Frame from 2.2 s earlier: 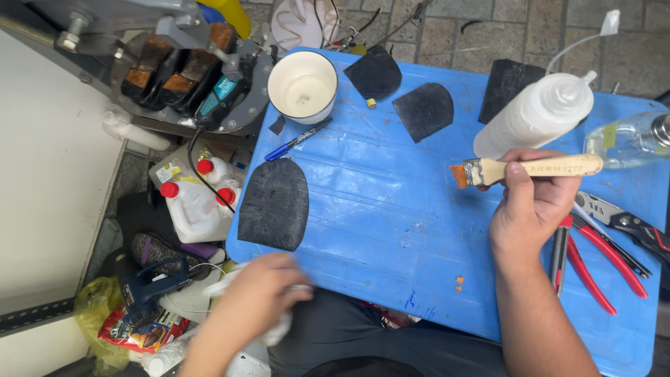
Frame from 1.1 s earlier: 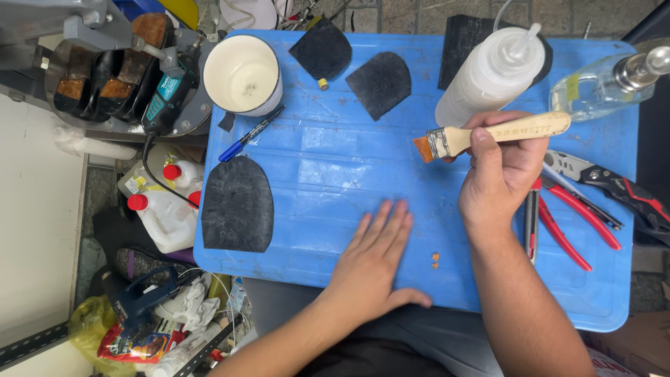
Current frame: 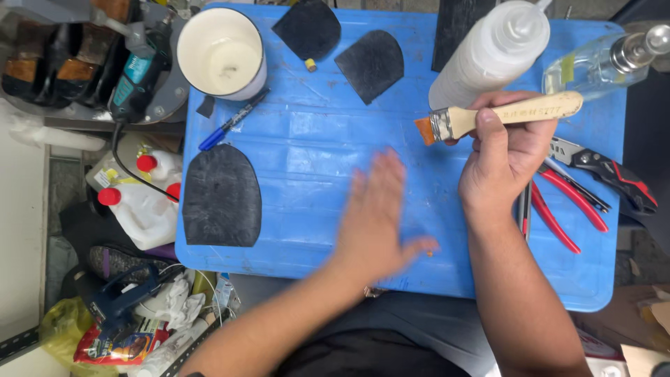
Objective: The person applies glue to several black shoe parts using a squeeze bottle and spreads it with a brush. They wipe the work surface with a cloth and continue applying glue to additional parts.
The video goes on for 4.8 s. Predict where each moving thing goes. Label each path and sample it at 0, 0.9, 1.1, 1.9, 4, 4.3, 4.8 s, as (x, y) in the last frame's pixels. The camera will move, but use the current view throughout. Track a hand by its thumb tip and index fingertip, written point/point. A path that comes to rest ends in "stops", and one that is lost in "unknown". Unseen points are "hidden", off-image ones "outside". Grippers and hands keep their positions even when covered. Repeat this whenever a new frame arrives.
wooden-handled brush: (498, 114) (495, 121) (491, 121) (500, 127) hidden (424, 140) (379, 163)
crumpled white cloth: (173, 305) (173, 305) (173, 305) (173, 305) (155, 311) (133, 309) (343, 191)
left hand: (436, 249)/(394, 169) (452, 304)/(440, 218) (456, 252)/(437, 175) (414, 236)/(376, 165) (175, 306)/(161, 311) (129, 310)/(114, 308) (310, 208)/(319, 176)

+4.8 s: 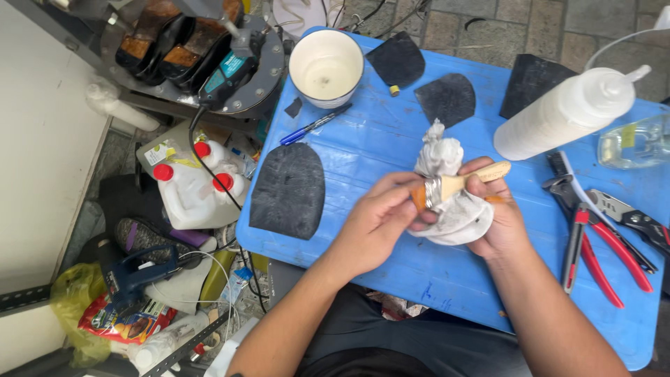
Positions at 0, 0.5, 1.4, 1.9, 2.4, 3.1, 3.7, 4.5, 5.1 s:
wooden-handled brush: (461, 182) (472, 175) (494, 174) (502, 185) (483, 172) (467, 179) (502, 179) (483, 180) (485, 202)
crumpled white cloth: (450, 194) (449, 188) (460, 186) (422, 179) (427, 195) (413, 198) (381, 170) (160, 255) (160, 255)
large black rubber sole piece: (288, 192) (288, 192) (288, 192) (288, 192) (288, 192) (288, 192) (288, 192) (288, 192) (374, 208)
left hand: (413, 204)/(423, 178) (357, 246)/(347, 206) (458, 204)/(448, 152) (421, 187)/(409, 170) (412, 181)/(423, 164) (413, 180)/(415, 172) (383, 166)/(378, 152) (289, 220)/(226, 184) (389, 254)/(343, 179)
right hand: (475, 178)/(468, 171) (475, 177)/(478, 165) (494, 177)/(497, 163) (500, 187)/(502, 175) (487, 174)/(485, 167) (475, 179)/(470, 173) (510, 175)/(508, 170) (488, 175)/(491, 165) (482, 200)/(487, 190)

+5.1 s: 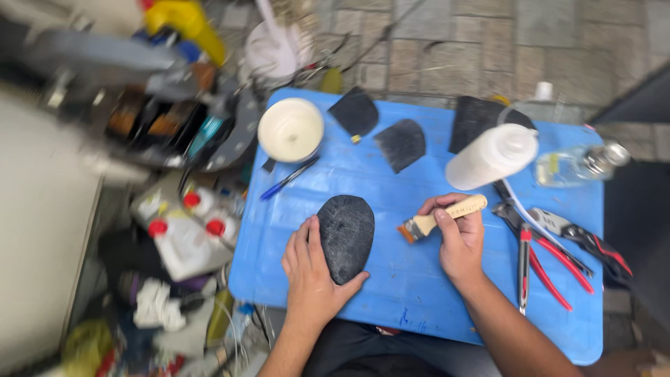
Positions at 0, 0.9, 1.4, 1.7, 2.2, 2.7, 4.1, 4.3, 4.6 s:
wooden-handled brush: (444, 217) (465, 231) (455, 198) (483, 223) (458, 228) (461, 223) hidden (429, 254) (434, 243)
crumpled white cloth: (158, 305) (158, 305) (158, 305) (158, 305) (158, 305) (158, 305) (158, 305) (155, 304) (178, 309)
large black rubber sole piece: (345, 237) (376, 233) stops
white glue squeeze bottle: (491, 156) (491, 156) (471, 153) (464, 195) (425, 202) (430, 196) hidden (401, 227) (408, 217)
left hand: (366, 277)/(311, 217) (335, 246)/(330, 228) (369, 268)/(369, 235) (357, 256)/(354, 234) (312, 232)/(312, 224) (311, 231)/(311, 224) (188, 299)/(179, 301) (189, 298)/(185, 308) (174, 322)/(169, 328)
right hand: (441, 215)/(444, 205) (477, 198)/(443, 192) (496, 165)/(460, 146) (491, 199)/(472, 190) (421, 210)/(456, 189) (425, 204)/(476, 182) unknown

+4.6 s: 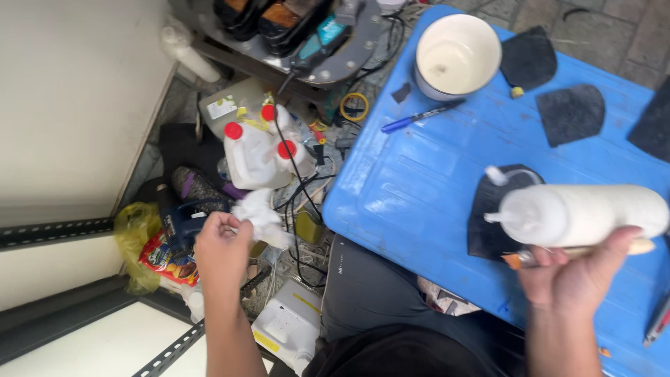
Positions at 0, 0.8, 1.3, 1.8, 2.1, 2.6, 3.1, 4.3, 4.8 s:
wooden-handled brush: (578, 252) (547, 274) (556, 276) (576, 273) (637, 280) (652, 254) outside (653, 290) (626, 286)
crumpled white cloth: (260, 218) (435, 234) (431, 208) (393, 202) (312, 197) (233, 224) stops
white glue squeeze bottle: (581, 215) (554, 239) (562, 240) (587, 238) (659, 242) (643, 208) outside (653, 243) (652, 248)
left hand: (245, 228)/(238, 231) (461, 247)/(456, 220) (451, 233)/(460, 220) (404, 209)/(398, 198) (295, 197)/(284, 186) (407, 226)/(405, 205) (438, 207)/(435, 201) (435, 203)/(432, 198) (443, 209)/(445, 194)
right hand: (643, 236)/(591, 205) (580, 245)/(544, 230) (590, 248)/(550, 231) (625, 250)/(574, 227) outside/(631, 238) (615, 212)/(640, 207) (644, 220)/(661, 220) (625, 245)/(651, 238) outside/(629, 241)

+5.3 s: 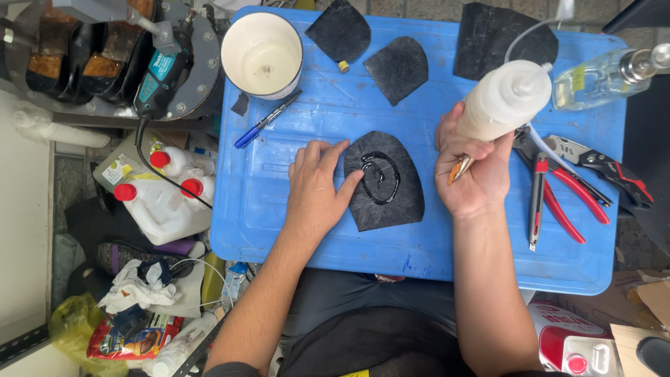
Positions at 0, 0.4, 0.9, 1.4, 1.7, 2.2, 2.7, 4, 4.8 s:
wooden-handled brush: (465, 164) (469, 196) (450, 165) (415, 143) (426, 133) (441, 136) (452, 148) (442, 158) (452, 151)
large black rubber sole piece: (384, 182) (385, 195) (385, 206) (394, 192) (393, 191) (393, 189) (397, 193) (387, 194) (385, 193)
left hand: (360, 178)/(347, 143) (355, 188)/(360, 154) (368, 263)/(354, 169) (388, 245)/(358, 155) (389, 243)/(356, 154) (389, 241)/(357, 155) (402, 240)/(360, 165) (373, 233)/(351, 150) (388, 235)/(341, 176)
right hand: (513, 111)/(471, 101) (492, 171)/(474, 173) (427, 172)/(431, 155) (405, 156)/(408, 143) (415, 142)/(421, 129) (426, 143)/(433, 132) (436, 154)/(442, 142) (430, 165)/(438, 154) (434, 154)/(444, 143)

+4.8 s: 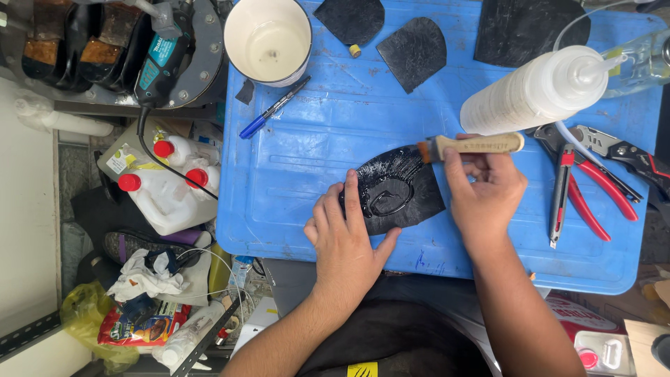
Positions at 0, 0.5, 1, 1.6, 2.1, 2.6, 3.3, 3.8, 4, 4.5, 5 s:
wooden-handled brush: (470, 147) (466, 132) (464, 162) (469, 160) (477, 147) (486, 150) (451, 153) (454, 135) (446, 123) (447, 138) (442, 156)
left hand: (398, 234)/(349, 174) (400, 232)/(350, 170) (400, 234)/(354, 160) (409, 228)/(361, 164) (414, 223)/(352, 167) (435, 253)/(338, 172) (366, 252)/(372, 136) (385, 251)/(361, 137) (385, 249)/(362, 138) (386, 247)/(359, 144) (391, 243)/(341, 157)
right hand: (450, 149)/(462, 137) (446, 134)/(457, 125) (443, 165)/(454, 152) (447, 164)/(460, 152) (453, 146)/(463, 138) (464, 151)/(476, 138) (436, 160)/(442, 148) (434, 138)/(443, 128) (427, 129)/(437, 122) (429, 143)/(437, 138) (431, 166)/(438, 153)

